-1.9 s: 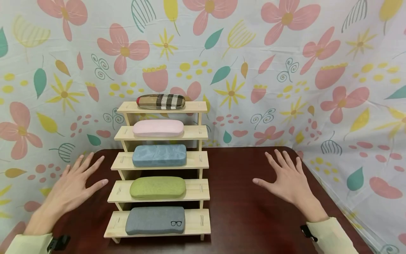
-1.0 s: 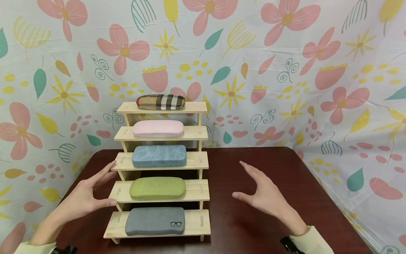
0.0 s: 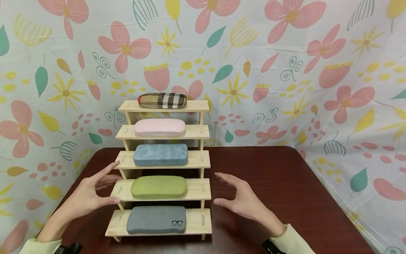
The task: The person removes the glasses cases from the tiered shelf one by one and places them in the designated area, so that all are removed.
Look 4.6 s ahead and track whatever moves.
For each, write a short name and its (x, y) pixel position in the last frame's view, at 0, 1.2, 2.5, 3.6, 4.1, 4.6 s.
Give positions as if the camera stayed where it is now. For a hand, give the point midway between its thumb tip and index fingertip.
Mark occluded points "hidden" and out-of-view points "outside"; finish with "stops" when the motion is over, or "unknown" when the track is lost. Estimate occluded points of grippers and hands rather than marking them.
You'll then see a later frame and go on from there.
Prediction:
gray glasses case with glasses logo: (157, 220) (157, 220) (160, 211) (163, 211) stops
left hand: (127, 181) (128, 178) (131, 174) (128, 172) stops
right hand: (221, 187) (210, 203) (189, 210) stops

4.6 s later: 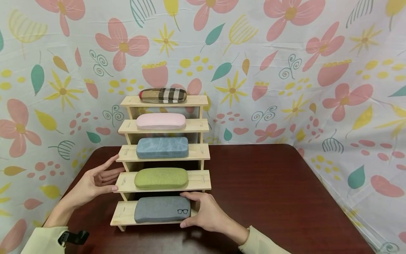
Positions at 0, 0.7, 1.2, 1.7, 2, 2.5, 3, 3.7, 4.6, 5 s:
gray glasses case with glasses logo: (162, 210) (174, 214) (198, 204) (230, 174) (238, 167) (241, 164) stops
right hand: (187, 209) (196, 210) (222, 200) (254, 172) (262, 165) (262, 162) stops

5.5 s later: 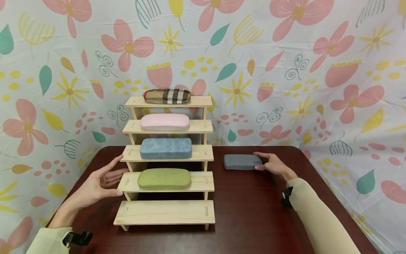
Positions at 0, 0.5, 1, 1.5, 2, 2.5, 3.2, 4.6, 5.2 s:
right hand: (260, 159) (260, 159) (265, 158) (266, 163) (258, 174) (238, 180) (209, 179) (186, 177) (185, 178)

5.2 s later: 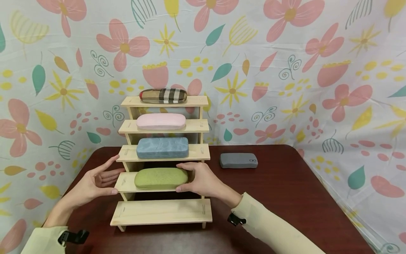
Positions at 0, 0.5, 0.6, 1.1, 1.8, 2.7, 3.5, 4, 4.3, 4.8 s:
green glasses case: (162, 179) (163, 179) (163, 179) (164, 180) (165, 180) (176, 182) (197, 181) (220, 178) (234, 177) (246, 177)
right hand: (182, 177) (185, 178) (185, 177) (185, 177) (185, 178) (195, 180) (217, 179) (240, 176) (254, 176) (265, 176)

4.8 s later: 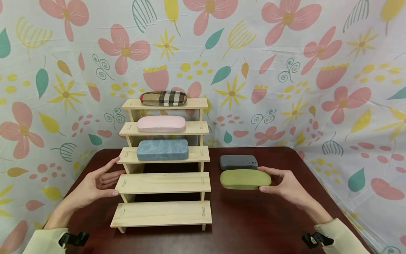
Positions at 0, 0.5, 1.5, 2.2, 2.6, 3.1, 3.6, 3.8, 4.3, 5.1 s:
right hand: (265, 178) (264, 177) (259, 175) (259, 175) (260, 176) (260, 175) (260, 175) (260, 175) (264, 175) (252, 177)

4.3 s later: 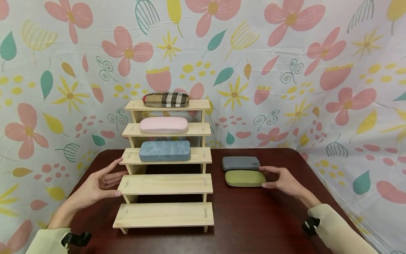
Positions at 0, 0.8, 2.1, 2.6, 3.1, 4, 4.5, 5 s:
right hand: (267, 176) (254, 179) (221, 163) (206, 155) (194, 152) (190, 149) stops

